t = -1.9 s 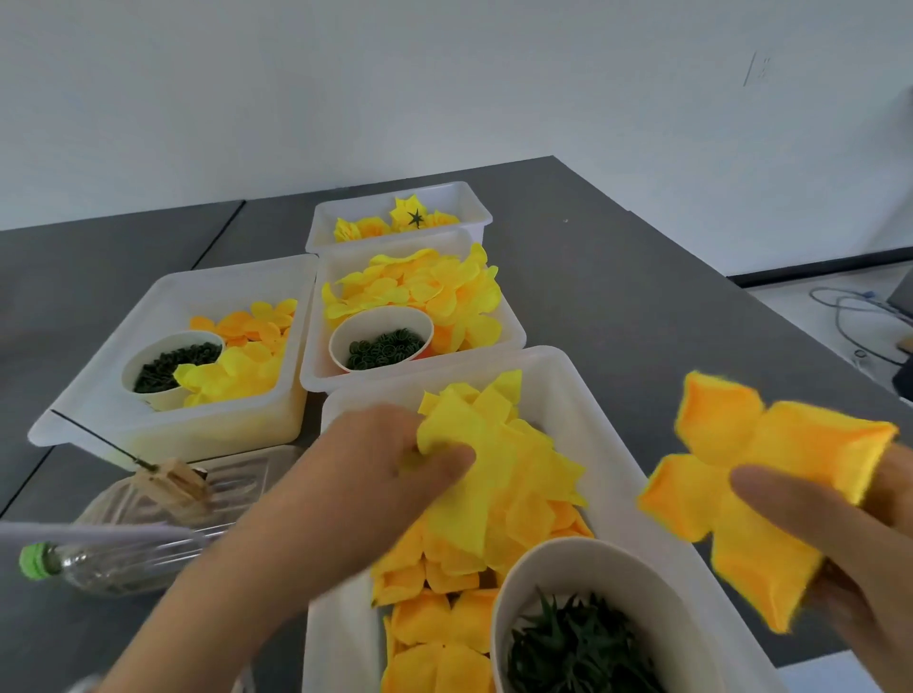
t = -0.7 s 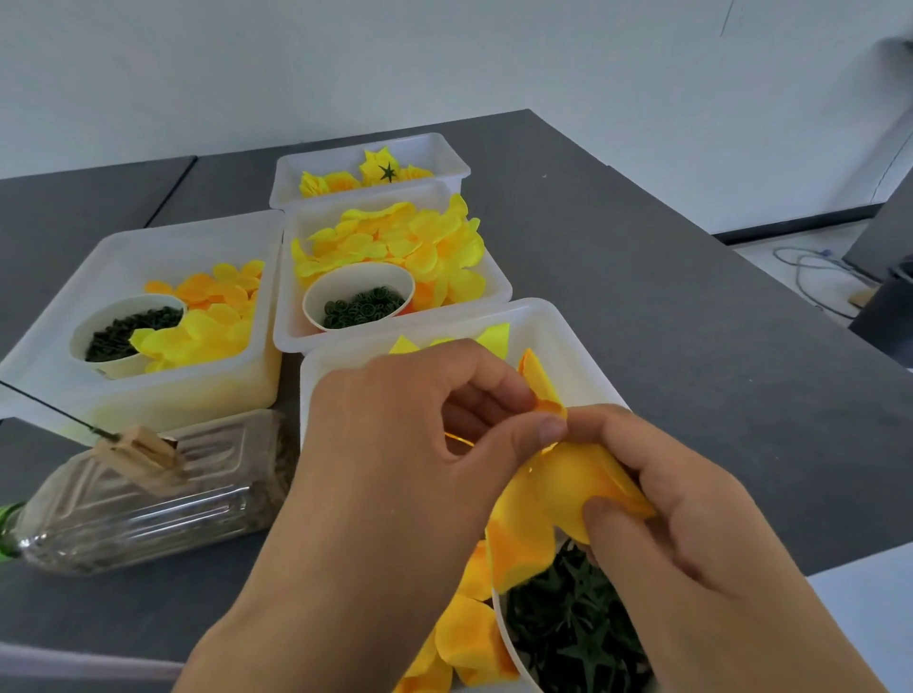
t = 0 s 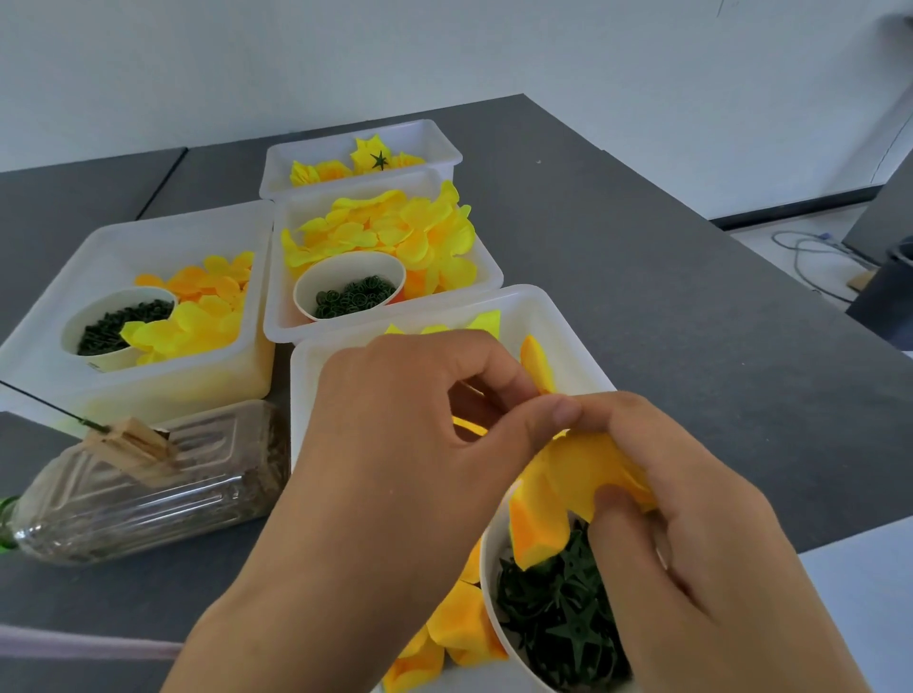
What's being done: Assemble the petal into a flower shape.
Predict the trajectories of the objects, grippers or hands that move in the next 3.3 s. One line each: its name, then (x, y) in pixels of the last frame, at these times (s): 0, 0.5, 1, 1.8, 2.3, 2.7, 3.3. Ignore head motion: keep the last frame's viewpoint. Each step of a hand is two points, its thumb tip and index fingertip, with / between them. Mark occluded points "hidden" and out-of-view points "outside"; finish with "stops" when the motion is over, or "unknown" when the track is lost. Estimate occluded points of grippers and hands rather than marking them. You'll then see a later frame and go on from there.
orange-yellow four-lobed fabric petal stack: hidden hidden (529, 385) (564, 410) (553, 430) (553, 442) (586, 424)

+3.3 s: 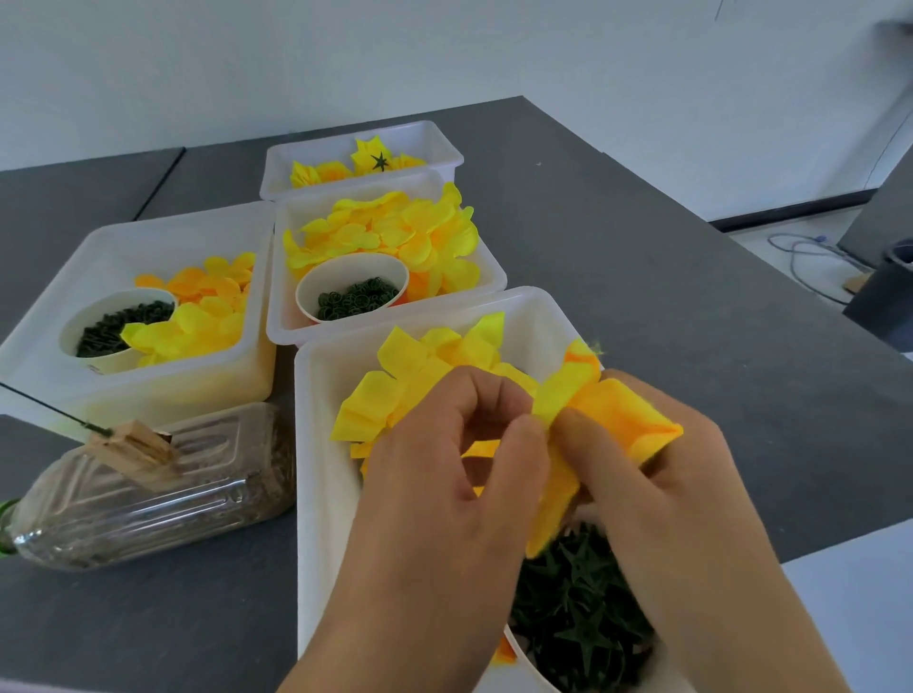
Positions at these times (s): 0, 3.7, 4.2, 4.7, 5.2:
orange-yellow four-lobed fabric petal stack: (599, 429) (603, 388) (624, 424) (642, 456) (603, 395)
yellow fabric petal: (559, 397) hidden hidden (429, 315) (420, 286)
right hand: (547, 408)/(565, 459) (583, 369)/(582, 386) unknown

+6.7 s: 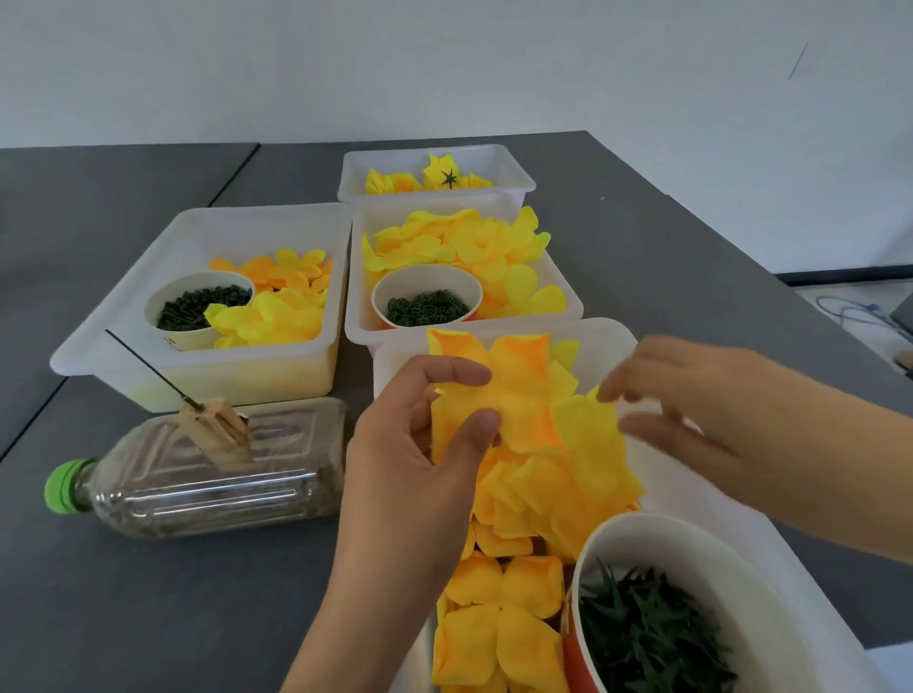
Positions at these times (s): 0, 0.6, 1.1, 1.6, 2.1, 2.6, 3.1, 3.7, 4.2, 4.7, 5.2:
orange-yellow four-lobed fabric petal stack: (492, 393) (515, 427) (575, 492) (524, 422) (509, 437) (508, 443) (526, 448) (532, 449) (528, 446) stops
left hand: (495, 406)/(494, 381) (502, 428)/(526, 398) (542, 446)/(568, 459) (472, 383)/(505, 386) (490, 374)/(512, 431) (488, 392)/(524, 383) (523, 372)/(566, 403) (520, 396)/(570, 427) (518, 390)/(555, 397) (508, 393)/(543, 381) (519, 385)/(550, 382)
right hand: (608, 402)/(579, 401) (496, 448)/(516, 422) (542, 511)/(549, 494) (490, 434)/(496, 411) (507, 413)/(518, 425) (513, 411)/(520, 419) (535, 399)/(520, 404) (544, 398)/(525, 398) (511, 406)/(525, 406) (524, 397)/(502, 417) (534, 386)/(513, 413)

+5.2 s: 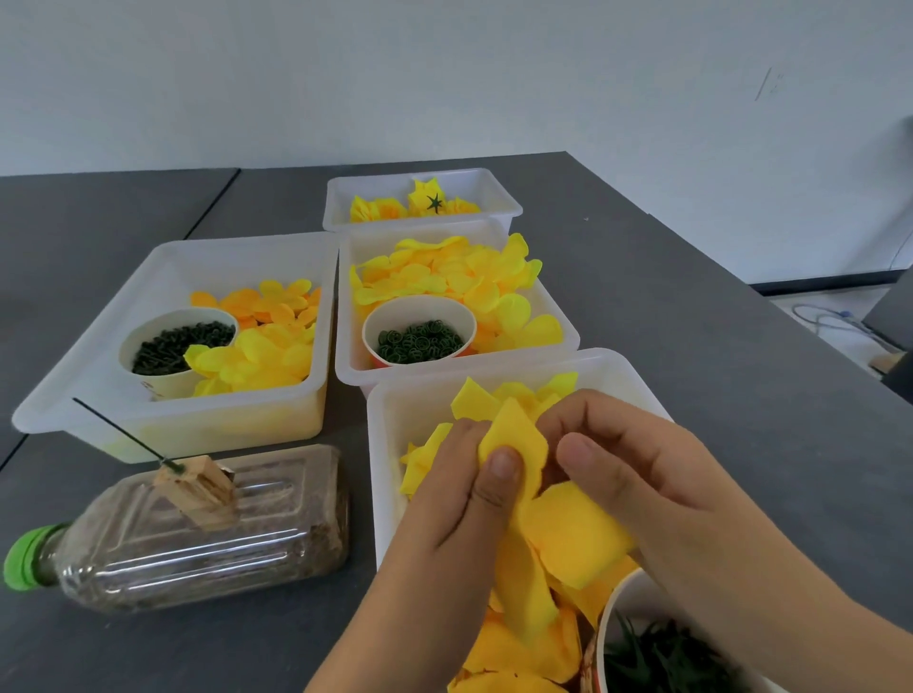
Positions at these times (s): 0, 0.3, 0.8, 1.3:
orange-yellow four-lobed fabric petal stack: (539, 514) (532, 520) (528, 518) (518, 515)
left hand: (531, 444)/(559, 433) (519, 461)/(567, 462) (510, 448)/(559, 456) (491, 446)/(549, 463)
right hand: (551, 451)/(526, 474) (534, 498)/(532, 487) (524, 496)/(518, 469) (526, 488)/(518, 472)

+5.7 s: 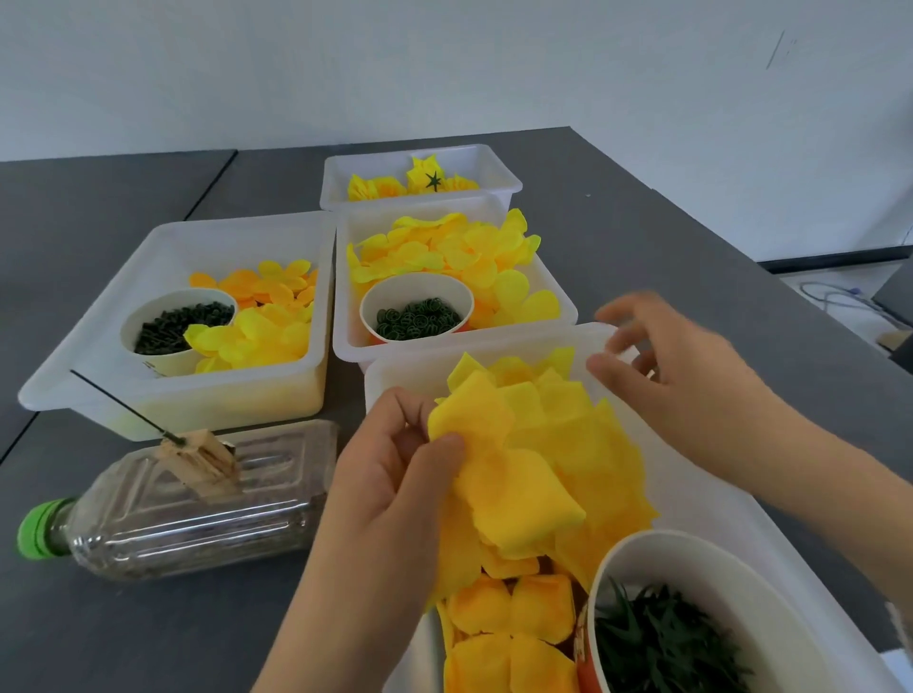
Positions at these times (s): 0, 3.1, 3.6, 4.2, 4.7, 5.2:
orange-yellow four-lobed fabric petal stack: (492, 472) (536, 513) (526, 526) (515, 510) (532, 509) (529, 502)
yellow fabric petal: hidden hidden hidden hidden (524, 464) (587, 433)
right hand: (586, 358)/(589, 330) (508, 456)/(500, 468) (513, 460)/(522, 499) (526, 467)/(527, 496) (561, 461)/(553, 482) (620, 441)/(614, 486)

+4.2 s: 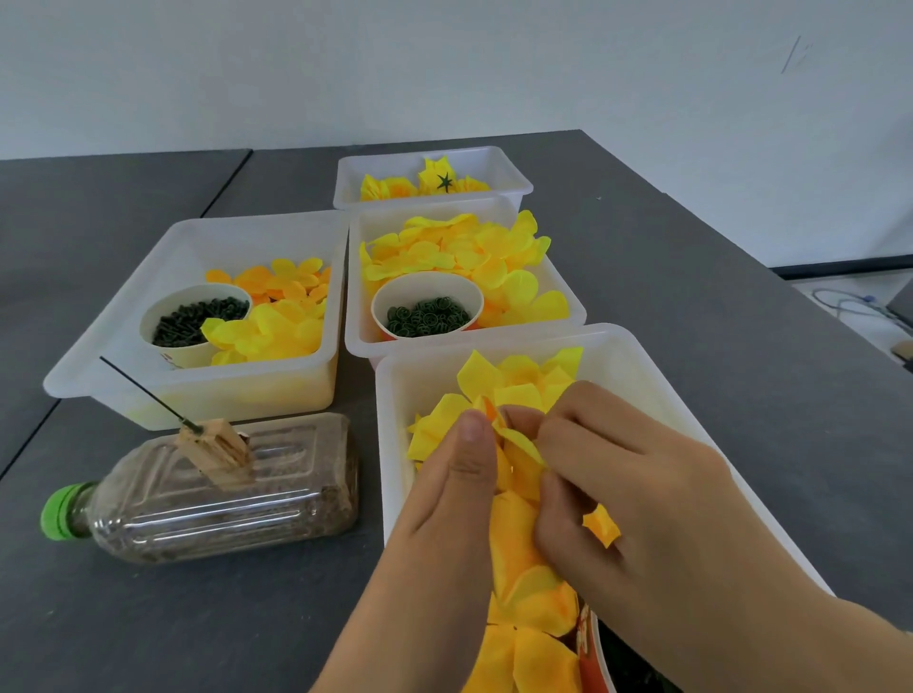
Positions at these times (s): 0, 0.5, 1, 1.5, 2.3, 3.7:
orange-yellow four-lobed fabric petal stack: (521, 500) (537, 499) (535, 491) (552, 508) (384, 455) (551, 550)
yellow fabric petal: hidden (530, 456) (592, 425) (573, 458) (757, 326) hidden
left hand: (505, 420)/(557, 421) (515, 442)/(512, 457) (514, 423)/(492, 435) (535, 454)/(516, 416) (382, 421)/(355, 405) (571, 541)/(546, 453)
right hand: (533, 458)/(532, 487) (566, 453)/(558, 474) (624, 433)/(618, 477) (540, 463)/(551, 454) (729, 328)/(720, 333) (496, 545)/(537, 503)

